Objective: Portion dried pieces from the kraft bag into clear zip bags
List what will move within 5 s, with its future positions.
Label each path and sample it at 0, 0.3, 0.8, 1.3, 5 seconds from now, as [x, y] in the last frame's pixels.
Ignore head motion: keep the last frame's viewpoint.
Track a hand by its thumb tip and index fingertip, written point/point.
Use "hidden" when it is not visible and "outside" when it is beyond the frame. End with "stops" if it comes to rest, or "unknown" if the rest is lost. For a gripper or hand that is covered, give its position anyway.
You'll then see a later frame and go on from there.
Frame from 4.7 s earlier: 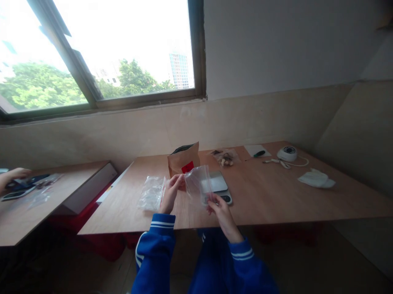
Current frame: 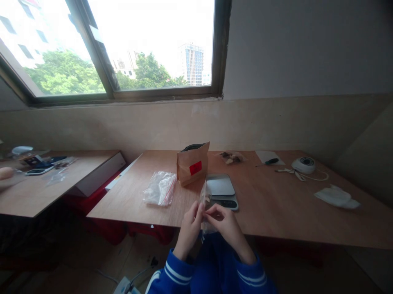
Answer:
clear zip bag for brown dried pieces: [206, 208] [207, 209] [207, 208] [200, 201] [196, 189]
left hand: [204, 205]/[203, 215] [204, 202]/[203, 214] [206, 204]/[205, 213] [205, 207]/[203, 215] [184, 184]/[189, 182]
right hand: [202, 213]/[205, 217] [204, 212]/[207, 216] [206, 209]/[208, 213] [213, 202]/[214, 207] [189, 149]/[190, 141]

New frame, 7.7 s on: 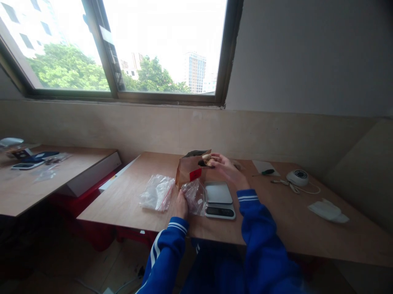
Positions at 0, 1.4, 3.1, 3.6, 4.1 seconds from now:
bunch of tan and dark dried pieces: [206, 160] [194, 152] hidden hidden hidden
right hand: [210, 162]/[210, 155] [193, 150]/[196, 148] [196, 152]/[192, 148] [207, 156]/[201, 154] [202, 212]/[213, 195]

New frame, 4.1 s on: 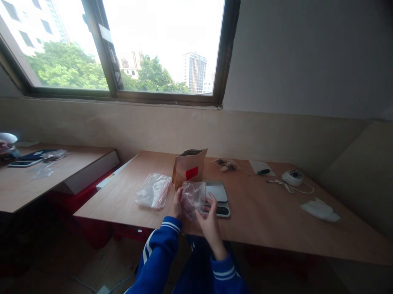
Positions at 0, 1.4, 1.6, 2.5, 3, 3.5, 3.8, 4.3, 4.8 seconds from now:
clear zip bag for brown dried pieces: [194, 200] [209, 189] [203, 188] [155, 190] stops
clear zip bag for pale and dark dried slices: [228, 166] [228, 166] [228, 166] [228, 166] [229, 167] [241, 171] [211, 212] [204, 193] [198, 197]
left hand: [181, 188]/[189, 188] [203, 203]/[200, 185] [189, 200]/[192, 184] [154, 188]/[157, 182] [151, 188]/[157, 185] [167, 183]/[168, 179] [207, 205]/[205, 208] [212, 211]/[207, 200] [207, 207]/[209, 211]
right hand: [198, 209]/[209, 194] [212, 205]/[212, 203] [207, 209]/[204, 208] [224, 170]/[222, 165] [232, 169]/[232, 170] [252, 162]/[253, 163] [222, 199]/[219, 198] [205, 202]/[206, 201] [207, 206]/[206, 205]

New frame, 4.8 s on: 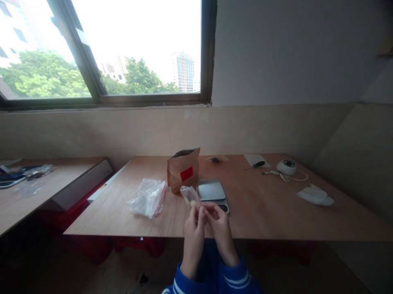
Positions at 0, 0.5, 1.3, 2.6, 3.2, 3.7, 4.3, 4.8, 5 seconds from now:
clear zip bag for pale and dark dried slices: [192, 199] [186, 201] [210, 209] [193, 197] [193, 198] [188, 195] stops
pale dried slice: hidden hidden hidden hidden hidden [197, 191] [181, 146] hidden hidden
left hand: [203, 208]/[206, 212] [197, 207]/[200, 218] [189, 205]/[198, 213] [184, 193]/[187, 190] [187, 193]/[187, 189] [179, 193]/[183, 191] stops
right hand: [203, 207]/[202, 206] [200, 208]/[199, 210] [225, 199]/[224, 203] [200, 186]/[199, 184] [191, 191]/[191, 184] [197, 194]/[199, 188] [180, 146]/[180, 141] [181, 155]/[181, 160] [189, 155]/[184, 155]

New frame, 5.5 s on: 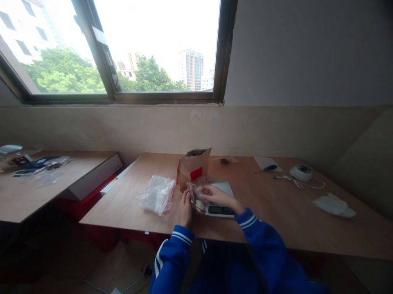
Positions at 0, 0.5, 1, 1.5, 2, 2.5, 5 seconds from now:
bunch of pale and dark dried slices: hidden [200, 205] [201, 206] [211, 193] [202, 144] [199, 144] hidden
right hand: [199, 197]/[198, 194] [202, 209]/[200, 199] [201, 217]/[196, 202] [208, 198]/[210, 188] [199, 149]/[202, 141] [197, 148]/[197, 141] [213, 164]/[218, 163]

